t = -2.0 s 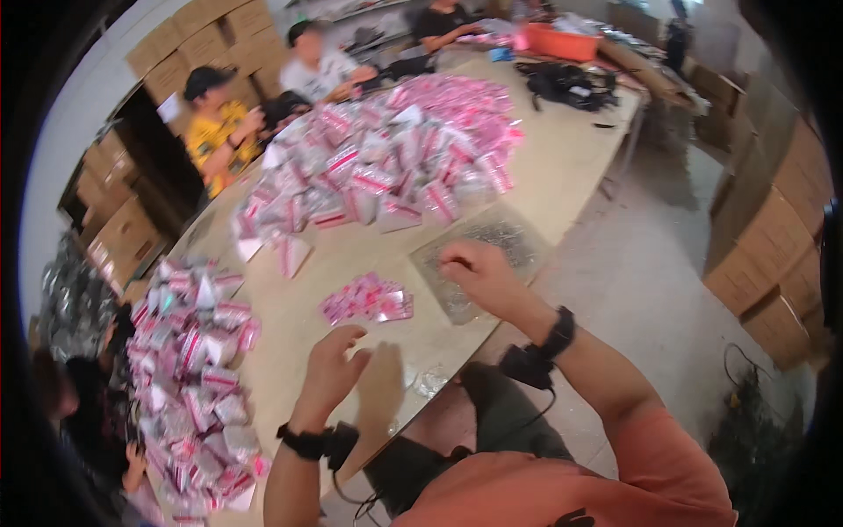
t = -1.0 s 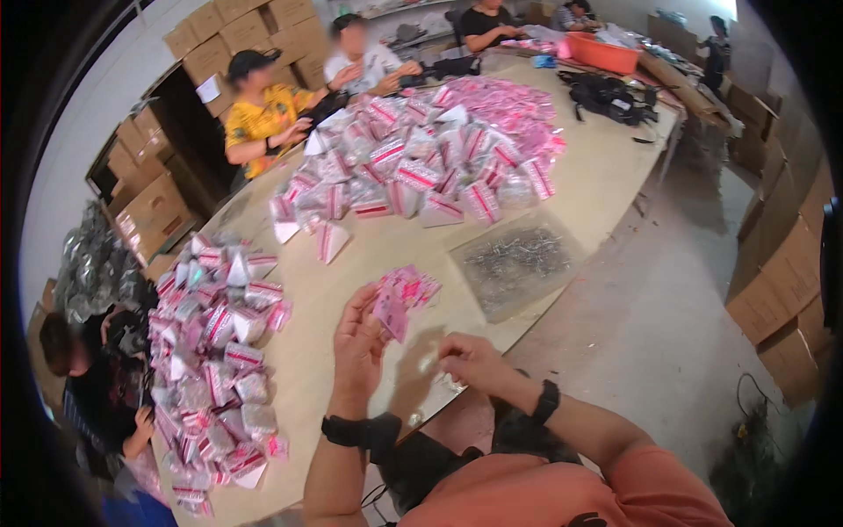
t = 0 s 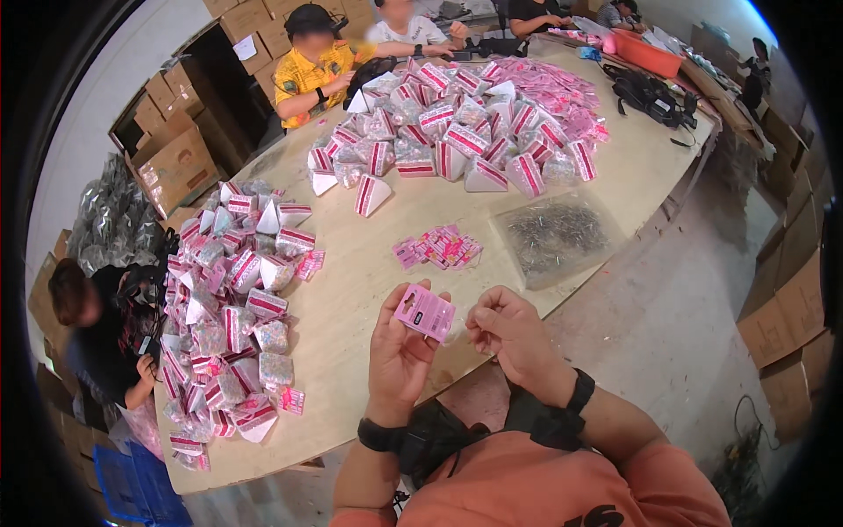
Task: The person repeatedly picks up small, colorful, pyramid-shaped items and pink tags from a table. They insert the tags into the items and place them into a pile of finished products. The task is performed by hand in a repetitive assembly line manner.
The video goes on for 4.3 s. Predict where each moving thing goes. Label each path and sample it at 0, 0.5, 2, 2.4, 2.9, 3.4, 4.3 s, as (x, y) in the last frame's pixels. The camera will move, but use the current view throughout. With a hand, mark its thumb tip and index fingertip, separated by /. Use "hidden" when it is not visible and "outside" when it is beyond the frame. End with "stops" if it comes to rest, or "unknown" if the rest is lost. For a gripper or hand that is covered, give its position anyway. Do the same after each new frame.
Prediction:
pink hang tag: (424, 312) (446, 332) (505, 377) (503, 378) (500, 394) (503, 383) (507, 366)
small metal screw pin: hidden hidden (453, 350) (446, 355) (442, 340) (439, 339) hidden
left hand: (391, 319)/(405, 282) (416, 335)/(420, 301) (458, 359)/(451, 314) (441, 354)/(434, 336) (442, 342)/(435, 346) (433, 330)/(434, 341) (364, 207)/(346, 185)
right hand: (479, 309)/(480, 310) (478, 300)/(476, 299) (456, 344)/(456, 350) (453, 350)/(454, 354) (445, 350)/(443, 338) (448, 345)/(452, 343) (481, 335)/(472, 337)

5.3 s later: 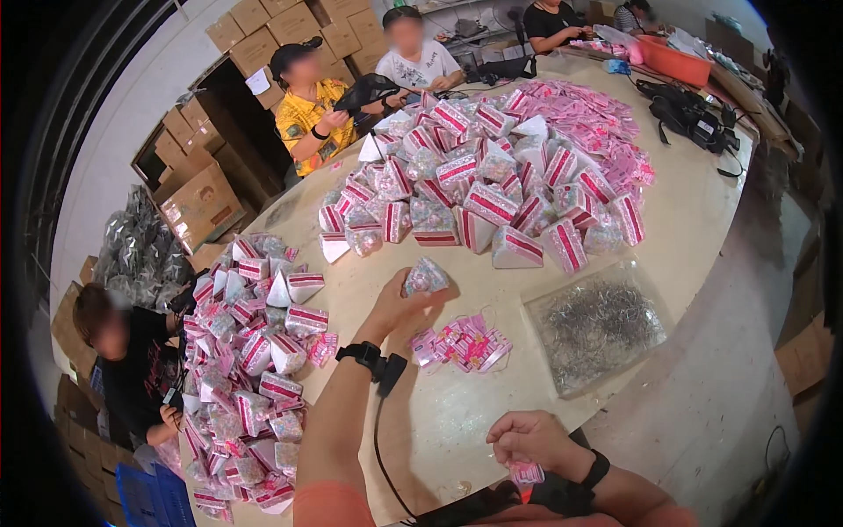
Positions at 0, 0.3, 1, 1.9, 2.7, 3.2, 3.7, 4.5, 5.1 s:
wrapped cake-slice ornament: (425, 278) (403, 277) (354, 423) (341, 479) (351, 477) (352, 476) (356, 478) (360, 473) (370, 462)
small metal screw pin: hidden hidden hidden (388, 491) (399, 490) (405, 474) (409, 460) (409, 465) (420, 440)
left hand: (429, 295)/(418, 268) (413, 296)/(391, 265) (393, 430)/(370, 398) (403, 470)/(344, 440) (413, 468)/(347, 440) (415, 462)/(340, 446) (412, 460)/(341, 450) (416, 458)/(347, 446) (415, 448)/(357, 434)
right hand: (498, 440)/(488, 439) (497, 435)/(488, 433) (490, 427)/(478, 427) (409, 499)/(399, 487) (414, 498)/(413, 490) (417, 494)/(418, 485) (432, 474)/(425, 465) (423, 470)/(424, 465) (432, 446)/(433, 441)

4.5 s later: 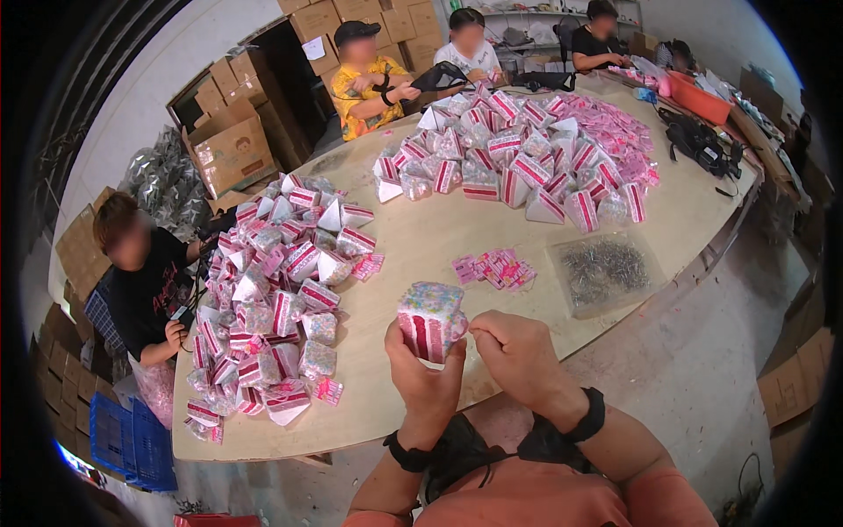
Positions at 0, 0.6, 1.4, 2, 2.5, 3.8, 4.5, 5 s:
wrapped cake-slice ornament: (431, 320) (437, 319) (441, 323) (441, 326) (439, 328) (441, 329) (445, 328) (465, 322)
left hand: (461, 342)/(406, 316) (458, 337)/(415, 310) (456, 339)/(416, 312) (459, 343)/(417, 313) (458, 345)/(415, 316) (463, 345)/(423, 317) (466, 344)/(426, 314) (474, 341)/(433, 312)
right hand: (479, 331)/(478, 331) (479, 326)/(478, 325) (479, 324)/(476, 326) (480, 328)/(477, 332) (479, 327)/(475, 327) (485, 327)/(478, 325) (488, 325)/(483, 325) (486, 327)/(489, 315)

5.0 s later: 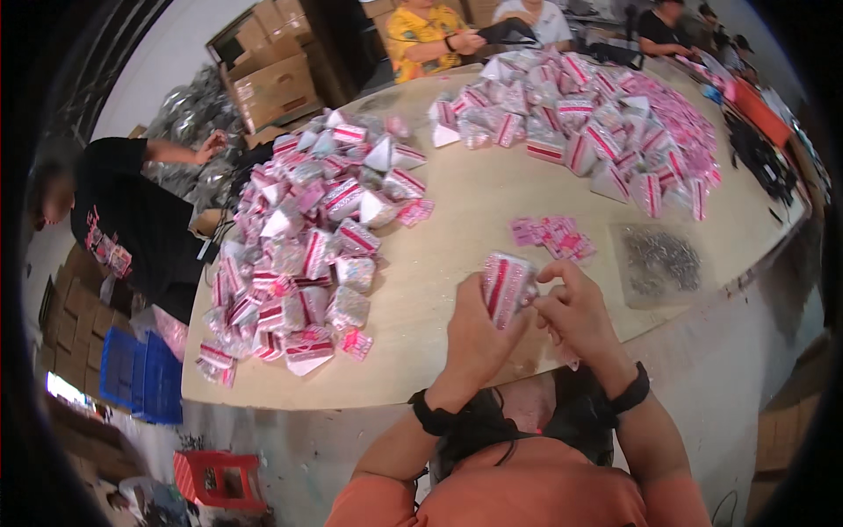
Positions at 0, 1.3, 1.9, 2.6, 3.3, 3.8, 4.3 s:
wrapped cake-slice ornament: (507, 287) (444, 135) stops
left hand: (525, 312)/(486, 274) (322, 203)/(313, 196) (478, 322)/(478, 303) (477, 324)/(478, 304) (471, 323)/(473, 303) (481, 321)/(482, 300) (578, 268)/(575, 250)
right hand: (542, 300)/(546, 287) (568, 299)/(564, 304) (646, 277)/(645, 270) (646, 269)/(646, 266) (651, 248)/(651, 251) (656, 241)/(655, 242) (654, 261)/(654, 263)

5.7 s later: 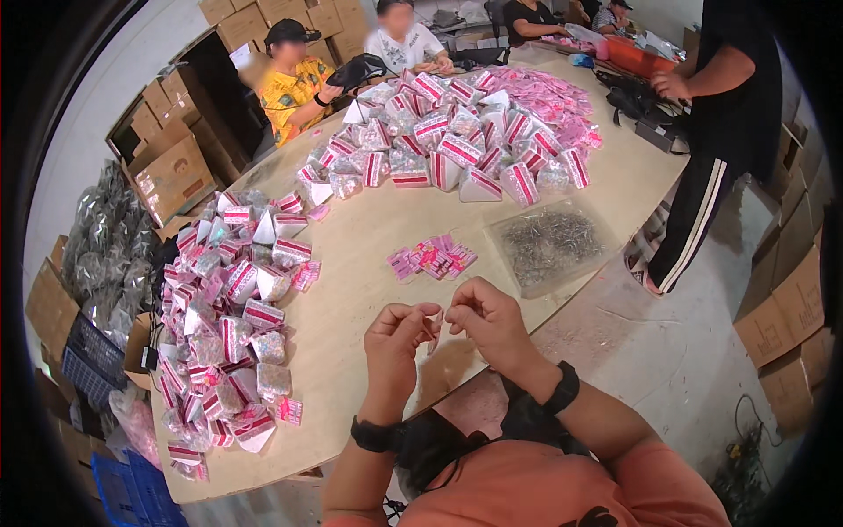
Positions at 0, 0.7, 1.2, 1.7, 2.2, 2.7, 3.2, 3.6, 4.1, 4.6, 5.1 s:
pink hang tag: (433, 331) (457, 346) (440, 361) (472, 393) (476, 395) (489, 397) (496, 390) (501, 385) (506, 380) (510, 382) (500, 376)
wrapped cake-slice ornament: (481, 187) (481, 187) (481, 187) (481, 187) (481, 187) (481, 187) (481, 187) (481, 187) (481, 187) (477, 184) (371, 309)
small metal screw pin: (444, 316) (435, 322) (436, 331) (436, 340) (439, 348) (433, 339) (435, 341) hidden hidden hidden hidden
left hand: (415, 311)/(419, 314) (426, 330)/(431, 328) (428, 330)/(424, 333) (428, 360)/(439, 320) (433, 366)/(436, 339) (434, 341)/(425, 348) (430, 328)/(430, 344) (428, 292)/(427, 303) (455, 193)/(466, 168) (458, 202)/(459, 171) (359, 309)/(363, 302)
right hand: (452, 311)/(456, 310) (448, 311)/(444, 310) (442, 322)/(435, 331) (443, 344)/(444, 358) (446, 351)/(448, 363) (435, 346)/(432, 338) (441, 350)/(441, 339) (461, 329)/(458, 328) (469, 340)/(463, 340) (471, 344)/(463, 346) (463, 328)/(460, 334)

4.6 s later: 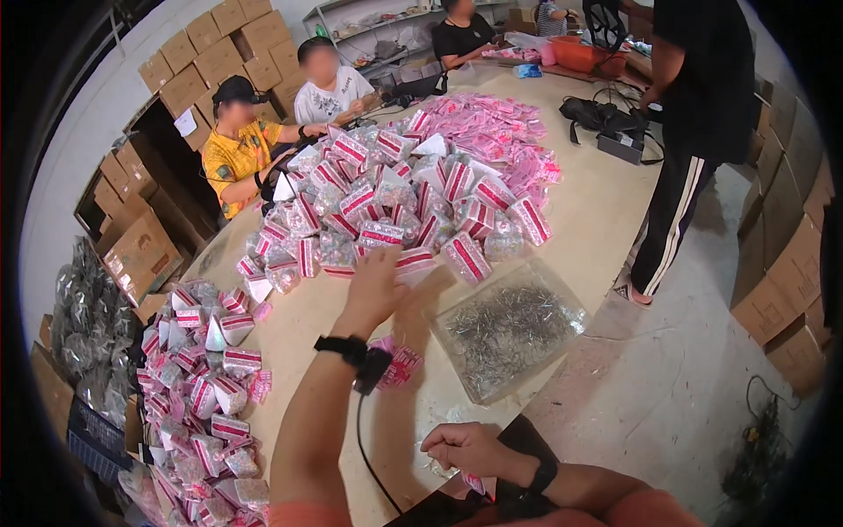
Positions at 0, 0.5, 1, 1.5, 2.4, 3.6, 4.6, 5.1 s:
pink hang tag: (476, 484) (465, 477) (467, 468) (460, 468) (475, 469) hidden hidden hidden
wrapped cake-slice ornament: (416, 265) (325, 421) (335, 409) (337, 405) (322, 448) (330, 489) (335, 486) (338, 484)
left hand: (399, 287)/(394, 251) (313, 422)/(318, 410) (348, 434)/(318, 406) (340, 411)/(320, 394) (316, 463)/(330, 438) (361, 510)/(313, 468) unknown
right hand: (428, 452)/(422, 452) (417, 439)/(416, 442) (420, 429)/(421, 431) (415, 429)/(417, 432) (435, 433)/(431, 435) (372, 512)/(366, 502) (379, 506)/(374, 499) (382, 501)/(377, 496)

